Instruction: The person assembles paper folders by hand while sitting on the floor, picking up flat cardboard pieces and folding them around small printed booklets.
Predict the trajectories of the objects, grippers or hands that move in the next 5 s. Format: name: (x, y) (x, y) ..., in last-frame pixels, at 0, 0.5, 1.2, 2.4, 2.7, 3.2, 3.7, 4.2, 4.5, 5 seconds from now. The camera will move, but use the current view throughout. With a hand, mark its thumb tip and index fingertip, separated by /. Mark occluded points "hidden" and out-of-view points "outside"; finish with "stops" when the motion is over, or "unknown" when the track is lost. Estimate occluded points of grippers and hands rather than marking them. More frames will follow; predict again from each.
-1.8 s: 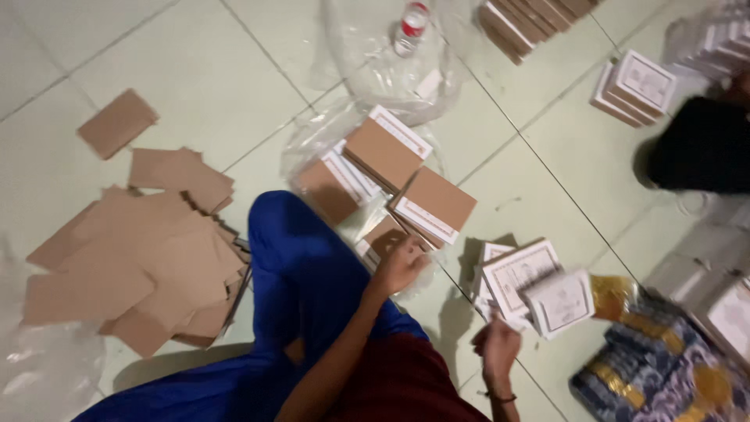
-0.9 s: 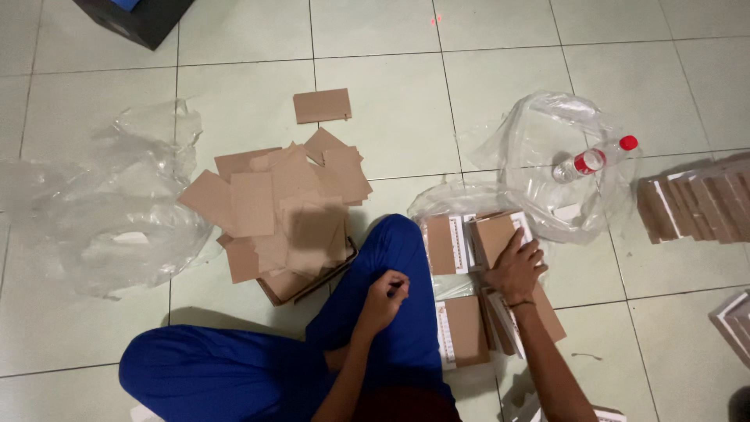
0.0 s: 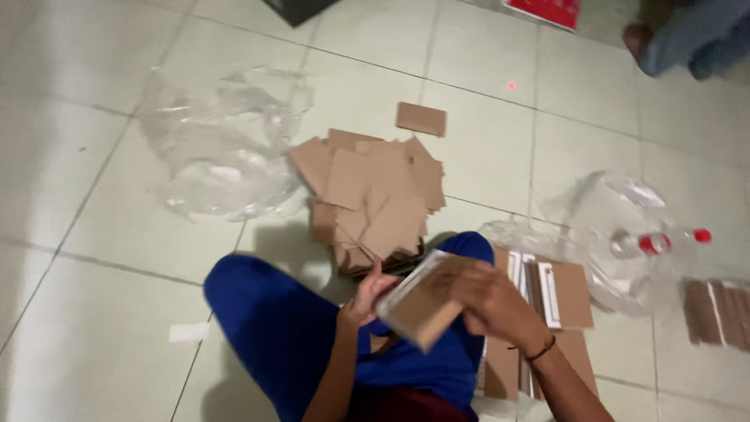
white printed booklet with ornate border: (422, 299) (353, 284) (361, 267) (357, 270) (355, 272) (354, 274) (346, 259) (347, 260) (348, 260) (348, 267)
brown cardboard cover sheet: (427, 305) (372, 278) (408, 265) (411, 271) (410, 272) (411, 274) (379, 241) (400, 235) (405, 233) (407, 230)
left hand: (387, 268)/(413, 289) (357, 270)/(352, 261) (360, 262)/(348, 246) (355, 260)/(347, 242) (352, 263)/(344, 246) (349, 266)/(343, 254) (338, 252)/(328, 243) (338, 251)/(328, 241) (339, 252)/(331, 242) (338, 263)/(328, 254)
right hand: (461, 301)/(457, 299) (379, 300)/(379, 271) (416, 256)/(424, 274) (419, 250)/(407, 251) (418, 251)/(406, 250) (417, 252)/(404, 250) (397, 290)/(397, 259) (401, 268)/(404, 257) (407, 265)/(412, 249) (411, 260)/(407, 244)

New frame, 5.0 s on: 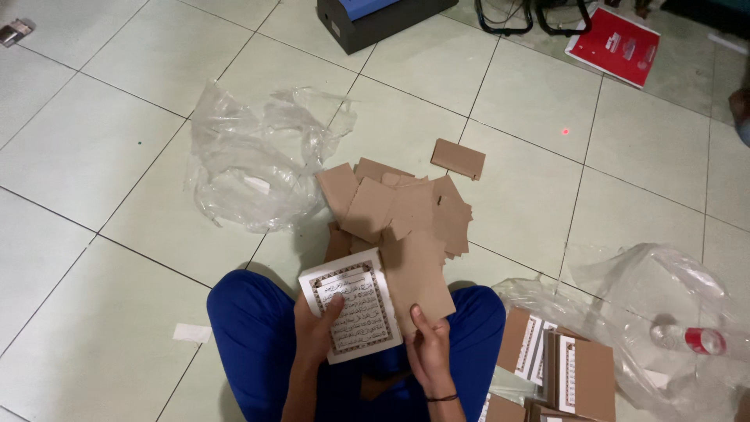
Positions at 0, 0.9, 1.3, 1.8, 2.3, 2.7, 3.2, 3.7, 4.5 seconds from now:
white printed booklet with ornate border: (352, 306) (367, 320) (395, 330) (378, 306) (382, 289) (373, 298) (371, 302) stops
brown cardboard cover sheet: (417, 280) (419, 265) (413, 252) hidden hidden hidden hidden hidden hidden
brown cardboard cover sheet: hidden hidden (403, 295) (408, 280) (399, 286) (398, 290) (424, 306) (416, 307) (424, 310)
left hand: (341, 303)/(333, 290) (354, 319)/(342, 309) (380, 344)/(398, 336) (379, 305)/(383, 288) (377, 293)/(367, 278) (377, 298)/(370, 279) (362, 294)/(356, 282) (367, 298)/(355, 278) (364, 298)/(347, 273)
right hand: (415, 314)/(416, 294) (411, 306)/(394, 309) (435, 323)/(411, 307) (406, 338)/(424, 298) (404, 314)/(426, 289) (379, 320)/(405, 281) (428, 299)/(446, 323) (424, 294)/(441, 320) (432, 297)/(424, 297)

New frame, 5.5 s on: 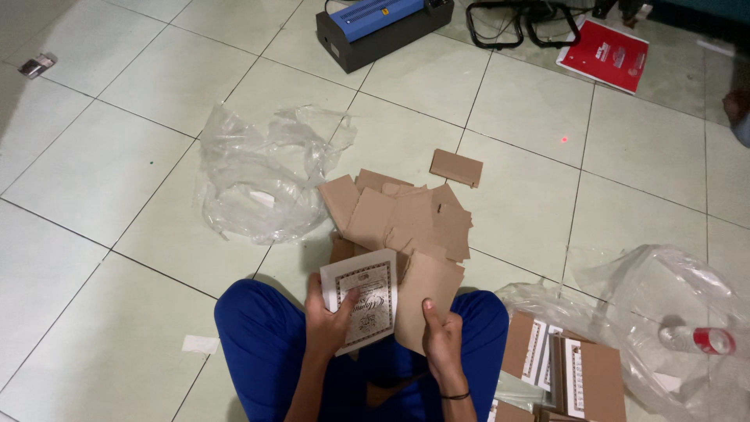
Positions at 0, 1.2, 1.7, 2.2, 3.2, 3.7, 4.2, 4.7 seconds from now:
white printed booklet with ornate border: (361, 301) (358, 298) (354, 299) (339, 298) (411, 261) outside outside outside
brown cardboard cover sheet: (427, 301) (429, 297) (430, 297) (417, 270) stops
left hand: (357, 297)/(340, 289) (353, 296)/(335, 288) (346, 298)/(328, 287) (328, 301)/(306, 281) (387, 281)/(373, 256) outside/(530, 400) (522, 394)/(521, 390) (509, 372)/(508, 372)
right hand: (428, 308)/(434, 333) (421, 316)/(417, 314) (423, 315)/(419, 305) (401, 306)/(397, 303) (433, 291)/(437, 281) outside outside outside

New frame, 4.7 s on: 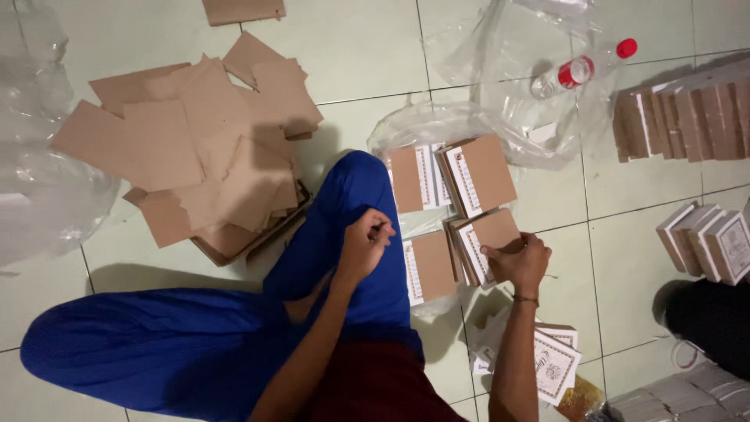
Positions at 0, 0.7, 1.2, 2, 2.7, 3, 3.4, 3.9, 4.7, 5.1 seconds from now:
white printed booklet with ornate border: (490, 245) (312, 313) (214, 269) (180, 254) (170, 262) (164, 270) (167, 272) (162, 276) (167, 292) (173, 295)
brown cardboard cover sheet: hidden hidden hidden (221, 223) (262, 219) (260, 221) (254, 221) (254, 219) (269, 232) (274, 233)
left hand: (388, 232)/(388, 231) (331, 309)/(326, 288) (231, 281)/(232, 252) (203, 246)/(224, 234) (169, 242)/(168, 234) (161, 248)/(162, 240) (162, 252)/(160, 243) (168, 254)/(164, 249) (160, 273)/(157, 268) (163, 276)/(164, 269)
right hand: (477, 259)/(513, 241) (342, 294)/(344, 251) (286, 257)/(285, 231) (224, 262)/(218, 207) (263, 186)/(289, 204) (259, 188)/(262, 207) (253, 196)/(243, 204) (258, 227)/(289, 245) (271, 234)/(269, 242) (276, 234)/(272, 235)

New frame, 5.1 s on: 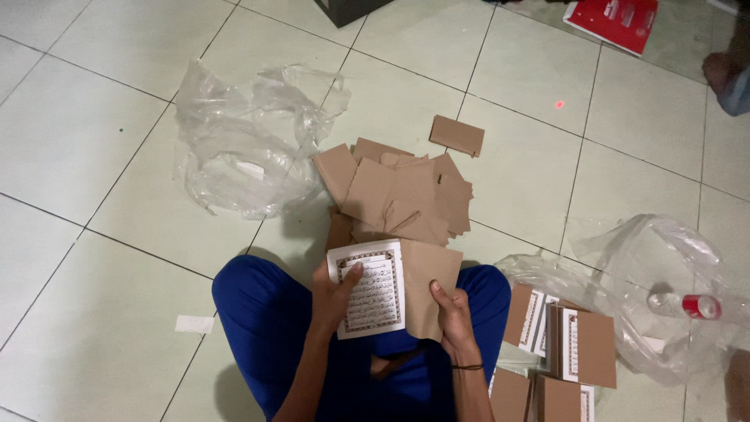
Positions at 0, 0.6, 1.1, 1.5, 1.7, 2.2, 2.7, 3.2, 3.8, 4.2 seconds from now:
white printed booklet with ornate border: (367, 288) (365, 274) (368, 278) (372, 279) (373, 280) (378, 278) (376, 283) (385, 286) (408, 273) (387, 265)
brown cardboard cover sheet: (430, 290) (419, 261) (405, 266) (430, 260) (433, 255) (441, 258) (442, 255) (432, 241) hidden hidden
brown cardboard cover sheet: hidden hidden hidden hidden hidden hidden hidden hidden (426, 268) (409, 261)
left hand: (359, 272)/(356, 269) (358, 263)/(353, 260) (357, 260)/(354, 263) (360, 263)/(357, 263) (358, 264)/(354, 261) (368, 267)/(364, 262) (359, 274)/(354, 267) (374, 284)/(361, 276) (384, 289)/(380, 268) (393, 262)/(385, 256)
right hand: (434, 291)/(425, 291) (441, 309)/(428, 289) (416, 300)/(416, 287) (426, 292)/(430, 286) (426, 292)/(428, 285) (441, 286)/(450, 276) (447, 283)/(454, 270) (434, 286)/(427, 285) (435, 298)/(433, 273) (432, 300)/(417, 295)

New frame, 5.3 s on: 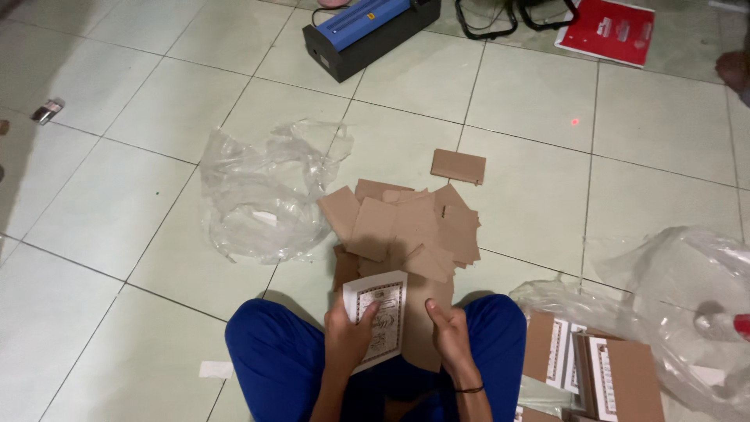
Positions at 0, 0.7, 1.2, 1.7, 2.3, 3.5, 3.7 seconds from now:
white printed booklet with ornate border: (375, 319) (383, 321) (389, 317) (384, 314) (373, 312) (374, 321) (354, 333)
brown cardboard cover sheet: (427, 321) (442, 326) (450, 317) (452, 312) (445, 304) (404, 275) (404, 275)
left hand: (378, 310)/(362, 296) (383, 310)/(372, 299) (385, 306)/(374, 295) (381, 305)/(368, 291) (367, 306)/(355, 295) (358, 333)/(349, 325) (341, 343)/(328, 333)
right hand: (432, 308)/(447, 329) (451, 314)/(441, 314) (454, 324)/(442, 330) (457, 326)/(444, 320) (447, 326)/(438, 335) (417, 311)/(412, 307) (423, 315)/(420, 314)

